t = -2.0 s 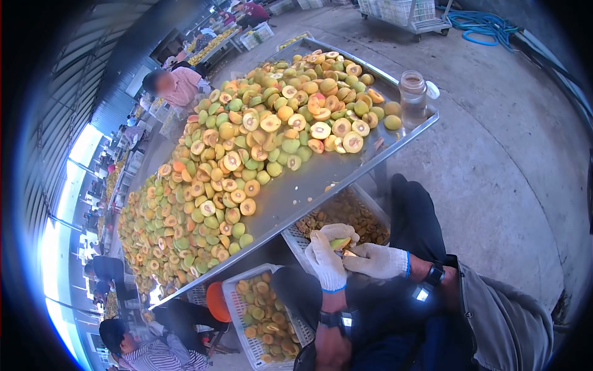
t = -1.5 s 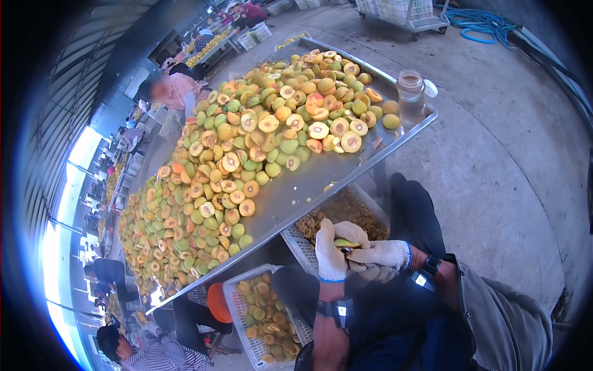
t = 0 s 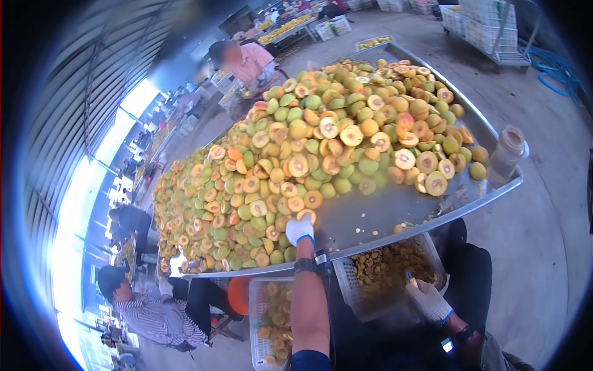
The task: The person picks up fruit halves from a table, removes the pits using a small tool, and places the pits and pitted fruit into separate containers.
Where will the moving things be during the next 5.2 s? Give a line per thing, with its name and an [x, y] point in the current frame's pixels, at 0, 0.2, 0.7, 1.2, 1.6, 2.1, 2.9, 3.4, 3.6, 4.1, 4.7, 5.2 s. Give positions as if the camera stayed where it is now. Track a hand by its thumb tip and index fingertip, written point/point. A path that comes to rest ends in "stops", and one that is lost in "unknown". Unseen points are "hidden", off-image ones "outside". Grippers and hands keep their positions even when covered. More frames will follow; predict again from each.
small metal pitting tool: [410, 278] [404, 285] [394, 296] [405, 292] [402, 300] [401, 306] [401, 312] [403, 312] [403, 312] [405, 306] [407, 293] [392, 289]
orange-yellow peach half: [307, 217] [316, 222] [380, 290] [403, 306] [403, 304] [407, 312] [412, 317] [415, 321] [419, 321] [416, 308] [393, 293] hidden
peach pit with yellow flesh: hidden hidden hidden hidden hidden hidden hidden hidden hidden hidden [405, 286] [389, 284]
left hand: [306, 213]/[300, 222] [317, 219]/[316, 219] [366, 277]/[377, 261] [381, 286]/[395, 276] [377, 276]/[397, 274] [382, 273]/[406, 285] [388, 275]/[415, 289] [396, 279]/[415, 293] [408, 276]/[419, 298] [410, 270]/[415, 290] [380, 260]/[394, 275] [271, 299]/[271, 296]
right hand: [407, 285]/[409, 296] [401, 292]/[403, 300] [393, 307]/[393, 307] [405, 304]/[402, 302] [400, 308]/[401, 309] [397, 314]/[394, 315] [404, 316]/[409, 335] [406, 313]/[412, 333] [406, 316]/[410, 334] [405, 307]/[409, 323] [408, 300]/[414, 298] [394, 295]/[393, 293]

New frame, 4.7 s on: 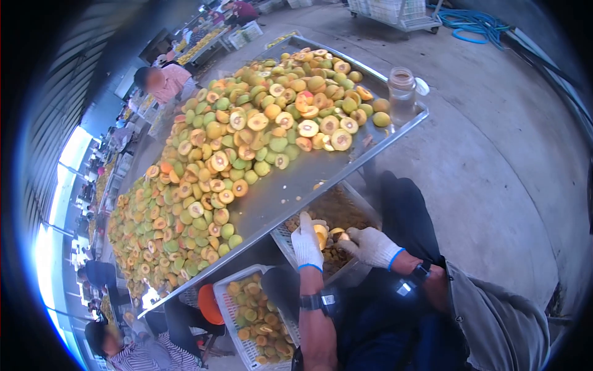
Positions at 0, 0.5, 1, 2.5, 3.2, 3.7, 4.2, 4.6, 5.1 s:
small metal pitting tool: [341, 237] [324, 237] [331, 233] [345, 218] [328, 240] [325, 244] [325, 244] stops
pale green peach half: [282, 161] [282, 161] [282, 161] [283, 172] [316, 239] [312, 243] stops
peach pit with yellow flesh: [336, 232] [319, 233] [321, 234] hidden hidden hidden hidden hidden hidden
left hand: [304, 214]/[324, 226] [224, 282]/[225, 282] [329, 232]/[316, 223] [280, 172]/[280, 174] [299, 233]/[311, 221] [300, 235]/[312, 229] [286, 233]/[312, 223] [284, 236]/[313, 229] [285, 230]/[316, 229]
right hand: [342, 243]/[352, 243] [325, 240]/[327, 242] [333, 246]/[336, 235] [342, 222]/[343, 236] [328, 250]/[334, 236] [322, 249]/[332, 247] [323, 252]/[327, 250] [324, 254]/[328, 254] [325, 258]/[326, 255]

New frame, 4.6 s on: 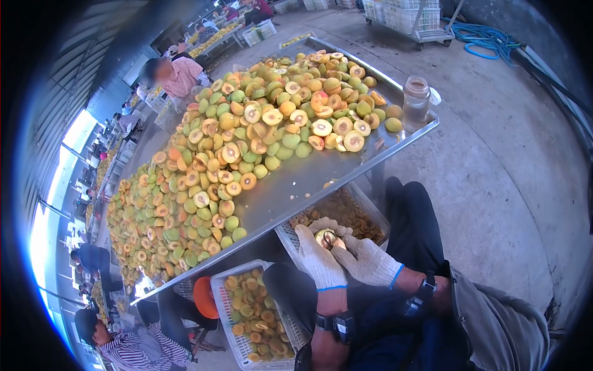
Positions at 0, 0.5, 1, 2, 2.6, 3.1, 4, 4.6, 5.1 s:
small metal pitting tool: [336, 242] [337, 244] [338, 246] [344, 252] [348, 251] [348, 251] [345, 252] [340, 244] [345, 234]
pale green peach half: [325, 238] [327, 237] [328, 239] [338, 247] [346, 245] [345, 245] [339, 240] [268, 268] hidden
left hand: [296, 228]/[326, 224] [298, 223]/[328, 224] [301, 221]/[332, 229] [312, 229]/[344, 242] [335, 225]/[354, 242] [329, 222]/[356, 244] [330, 215]/[350, 233] [261, 258]/[268, 255] [236, 273]/[235, 271]
right hand: [335, 249]/[338, 250] [336, 253]/[337, 250] [336, 255]/[340, 262] [343, 256]/[362, 278] [348, 256]/[363, 275] [351, 255]/[366, 271] [353, 246]/[361, 266] [342, 245]/[350, 263] [342, 242]/[345, 254]

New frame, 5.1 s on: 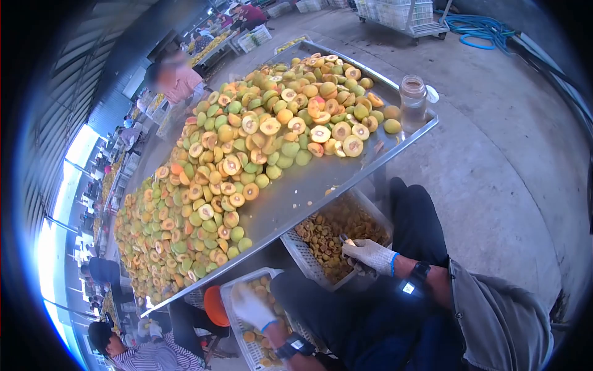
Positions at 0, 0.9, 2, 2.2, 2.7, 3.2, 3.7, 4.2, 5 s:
small metal pitting tool: [347, 241] [358, 243] [349, 241] [352, 239] [353, 245] [347, 245] [344, 251] [346, 256] [351, 266]
large yellow peach half: [352, 146] hidden [333, 238] [339, 240] [342, 243] [339, 241] [336, 248] [342, 249] [353, 258]
left hand: [243, 284]/[242, 282] [361, 153]/[355, 146] [321, 239]/[323, 226] [319, 236]/[328, 226] [321, 234]/[334, 224] [318, 233]/[332, 223] [318, 239]/[331, 231] [318, 234]/[345, 235] [335, 241]/[363, 250]
right hand: [345, 249]/[349, 261] [352, 248]/[356, 257] [351, 250]/[351, 251] [355, 249]/[352, 242] [355, 251]/[357, 246] [346, 253]/[350, 249] [344, 261]/[350, 261] [344, 261]/[354, 280] [355, 265]/[368, 281]

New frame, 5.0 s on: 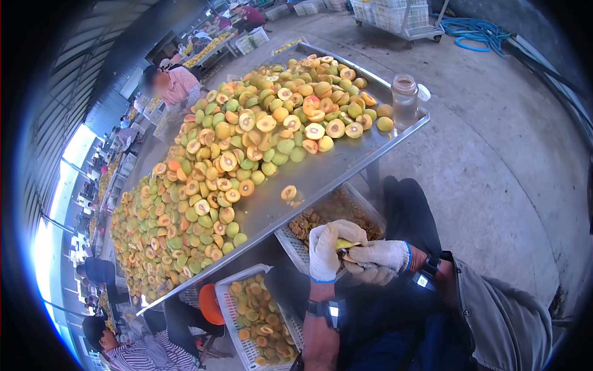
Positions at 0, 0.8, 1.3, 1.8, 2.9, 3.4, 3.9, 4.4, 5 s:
small metal pitting tool: [345, 255] [347, 241] [340, 232] [335, 239] [351, 219] [347, 217] [334, 226] [327, 232] [324, 237]
large yellow peach half: [346, 244] [337, 231] [286, 246] hidden hidden hidden hidden hidden hidden
small orange peach half: [288, 193] [288, 193] [288, 193] [288, 193] [290, 189] [294, 189] [321, 220] [315, 228] [312, 232]
peach pit with yellow flesh: hidden hidden [337, 226] [328, 235] hidden hidden hidden hidden hidden
left hand: [328, 228]/[356, 238] [318, 218]/[336, 221] [263, 242]/[277, 232] [217, 294]/[211, 297] [284, 190]/[272, 193] [300, 187]/[294, 184] [306, 216]/[317, 203] [294, 223]/[311, 213] [281, 227]/[307, 220]
right hand: [348, 254]/[361, 270] [347, 244]/[356, 243] [341, 231]/[349, 247] [337, 246]/[337, 244] [350, 224]/[353, 230] [349, 222]/[346, 223] [338, 234]/[344, 229] [329, 240]/[335, 229] [326, 246]/[330, 226]

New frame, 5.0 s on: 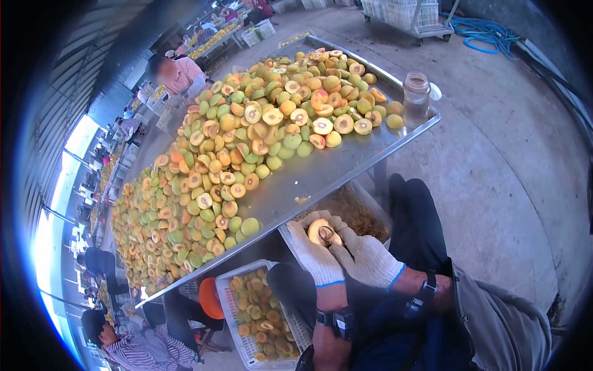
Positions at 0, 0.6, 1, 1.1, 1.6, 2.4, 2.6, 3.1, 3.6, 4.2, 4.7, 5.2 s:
small metal pitting tool: [332, 237] [332, 238] [333, 237] [333, 237] [335, 242] [339, 254] [346, 242] [345, 222] [352, 220] [335, 232] [335, 237] [339, 237]
small orange peach half: [320, 232] [320, 232] [320, 234] [320, 233] [323, 234] [331, 243] [323, 238] hidden hidden hidden hidden hidden
yellow-green peach half: hidden hidden hidden [265, 206] [265, 206] [265, 206] [265, 206] [265, 206] [259, 193] [287, 210] [321, 235] [326, 232]
left hand: [288, 226]/[315, 218] [282, 227]/[313, 219] [283, 229]/[314, 219] [283, 228]/[313, 219] [287, 224]/[320, 224] [306, 220]/[333, 238] [294, 224]/[320, 225] [221, 271]/[223, 271] [266, 196]/[255, 195] [274, 228]/[276, 210] [304, 234]/[313, 217] [315, 238]/[323, 224]
right hand: [333, 246]/[338, 225] [333, 247]/[337, 226] [334, 249]/[339, 224] [334, 248]/[339, 225] [336, 251]/[338, 235] [342, 253]/[359, 268] [350, 243]/[361, 261] [348, 224]/[354, 243] [353, 222]/[359, 240] [338, 238]/[339, 250] [338, 249]/[350, 248] [333, 252]/[344, 241]

